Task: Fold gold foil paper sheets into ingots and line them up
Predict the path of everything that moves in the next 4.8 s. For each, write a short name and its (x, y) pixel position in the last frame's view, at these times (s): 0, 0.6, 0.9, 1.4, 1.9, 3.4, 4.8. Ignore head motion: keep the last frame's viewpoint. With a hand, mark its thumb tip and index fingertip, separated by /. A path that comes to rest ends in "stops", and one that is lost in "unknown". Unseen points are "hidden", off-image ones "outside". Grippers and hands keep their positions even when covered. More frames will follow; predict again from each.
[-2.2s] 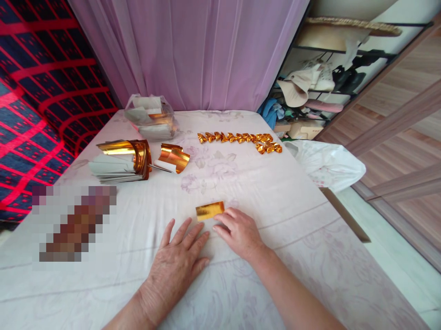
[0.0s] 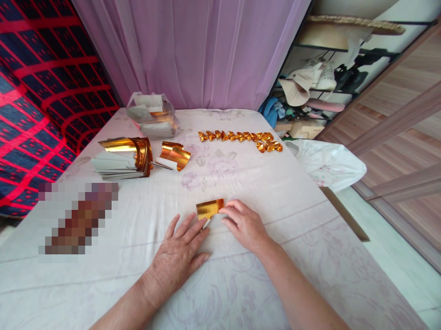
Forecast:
gold foil paper sheet with white back: (210, 210) (210, 211) (212, 218) (215, 221) (215, 222) (210, 211) (209, 221)
left hand: (206, 253)/(208, 231) (204, 249)/(204, 222) (201, 246)/(206, 224) (203, 251)/(210, 232) (208, 256)/(210, 232) (203, 244)/(204, 221) (215, 259)/(212, 229)
right hand: (225, 218)/(219, 213) (228, 219)/(225, 224) (232, 227)/(228, 230) (229, 216)/(229, 220) (227, 215)/(225, 211) (211, 235)/(204, 238) (224, 214)/(223, 211)

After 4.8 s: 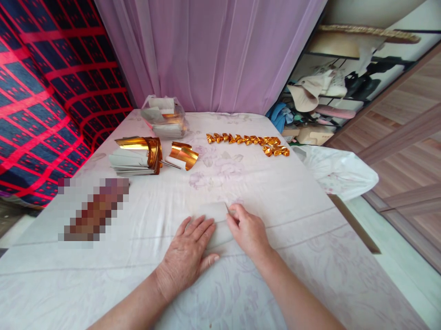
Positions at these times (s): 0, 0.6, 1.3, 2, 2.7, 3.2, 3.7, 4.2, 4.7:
left hand: (219, 257)/(218, 227) (218, 256)/(217, 226) (208, 236)/(215, 227) (212, 240)/(215, 226) (215, 243)/(214, 228) (212, 241)/(213, 228) (213, 240)/(214, 228) (216, 245)/(214, 227) (214, 244)/(213, 228)
right hand: (230, 214)/(229, 211) (221, 219)/(221, 223) (221, 225)/(220, 224) (229, 242)/(229, 237) (226, 244)/(229, 240) (224, 245)/(229, 240) (226, 237)/(230, 239) (227, 231)/(226, 237) (234, 222)/(229, 224)

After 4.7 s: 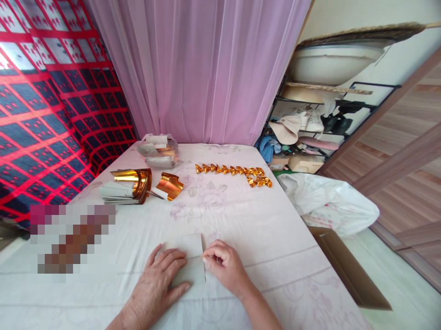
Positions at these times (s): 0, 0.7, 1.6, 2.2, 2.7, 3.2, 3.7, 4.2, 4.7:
left hand: (185, 284)/(187, 265) (186, 281)/(187, 264) (185, 268)/(187, 265) (186, 263)/(187, 265) (185, 260)/(187, 263) (185, 260)/(187, 264) (184, 260)/(187, 264) (183, 263)/(186, 263) (183, 264)/(186, 262)
right hand: (205, 260)/(200, 262) (202, 264)/(197, 258) (192, 283)/(191, 271) (198, 277)/(186, 267) (199, 272)/(195, 259) (204, 267)/(200, 253) (210, 272)/(194, 265) (210, 269)/(195, 268) (205, 269)/(195, 268)

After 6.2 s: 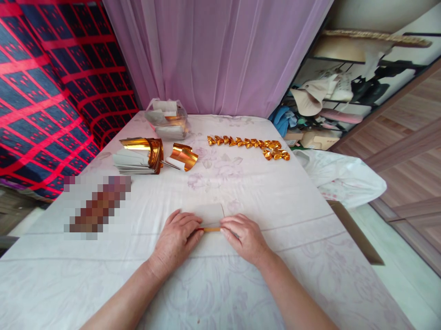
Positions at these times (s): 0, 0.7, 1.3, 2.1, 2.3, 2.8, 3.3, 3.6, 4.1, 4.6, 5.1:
left hand: (200, 231)/(201, 232) (200, 226)/(201, 215) (200, 228)/(205, 220) (221, 259)/(219, 230) stops
right hand: (223, 228)/(219, 230) (220, 216)/(220, 221) (219, 216)/(221, 221) (221, 216)/(221, 220) (221, 216)/(221, 220) (221, 216)/(221, 220) (221, 216)/(221, 221) (221, 217)/(221, 221) (225, 217)/(223, 218) (219, 222)/(221, 219) (226, 223)/(228, 222)

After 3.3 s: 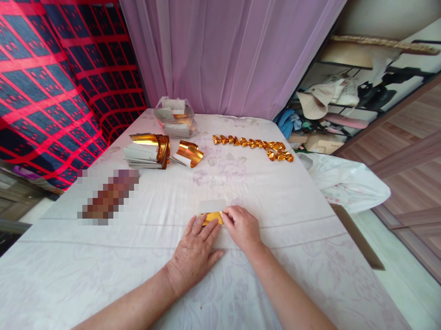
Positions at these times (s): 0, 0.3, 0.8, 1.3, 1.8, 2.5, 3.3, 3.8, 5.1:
left hand: (223, 252)/(222, 226) (221, 250)/(221, 224) (223, 251)/(219, 224) (224, 250)/(219, 224) (223, 250)/(220, 224) (223, 251)/(219, 225) (211, 254)/(214, 225) (205, 254)/(209, 226) (206, 254)/(209, 227)
right hand: (225, 212)/(224, 217) (225, 213)/(225, 217) (228, 213)/(226, 214) (222, 217)/(224, 215) (229, 219)/(231, 218) (229, 221)/(223, 213) (225, 219)/(222, 214) (221, 218)/(223, 216) (216, 234)/(216, 214)

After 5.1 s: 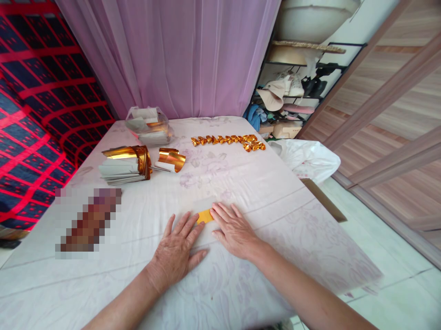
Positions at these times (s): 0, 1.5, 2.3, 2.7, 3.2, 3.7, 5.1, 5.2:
left hand: (207, 250)/(204, 224) (205, 224)/(207, 221) (204, 221)/(207, 219) (204, 219)/(208, 217) (202, 220)/(206, 219) (201, 221)/(205, 220) (201, 217)/(202, 219) (201, 217)/(201, 219)
right hand: (212, 230)/(209, 211) (215, 214)/(215, 211) (212, 218)/(212, 210) (210, 220)/(209, 221) (209, 221)/(208, 221) (209, 219)/(211, 223) stops

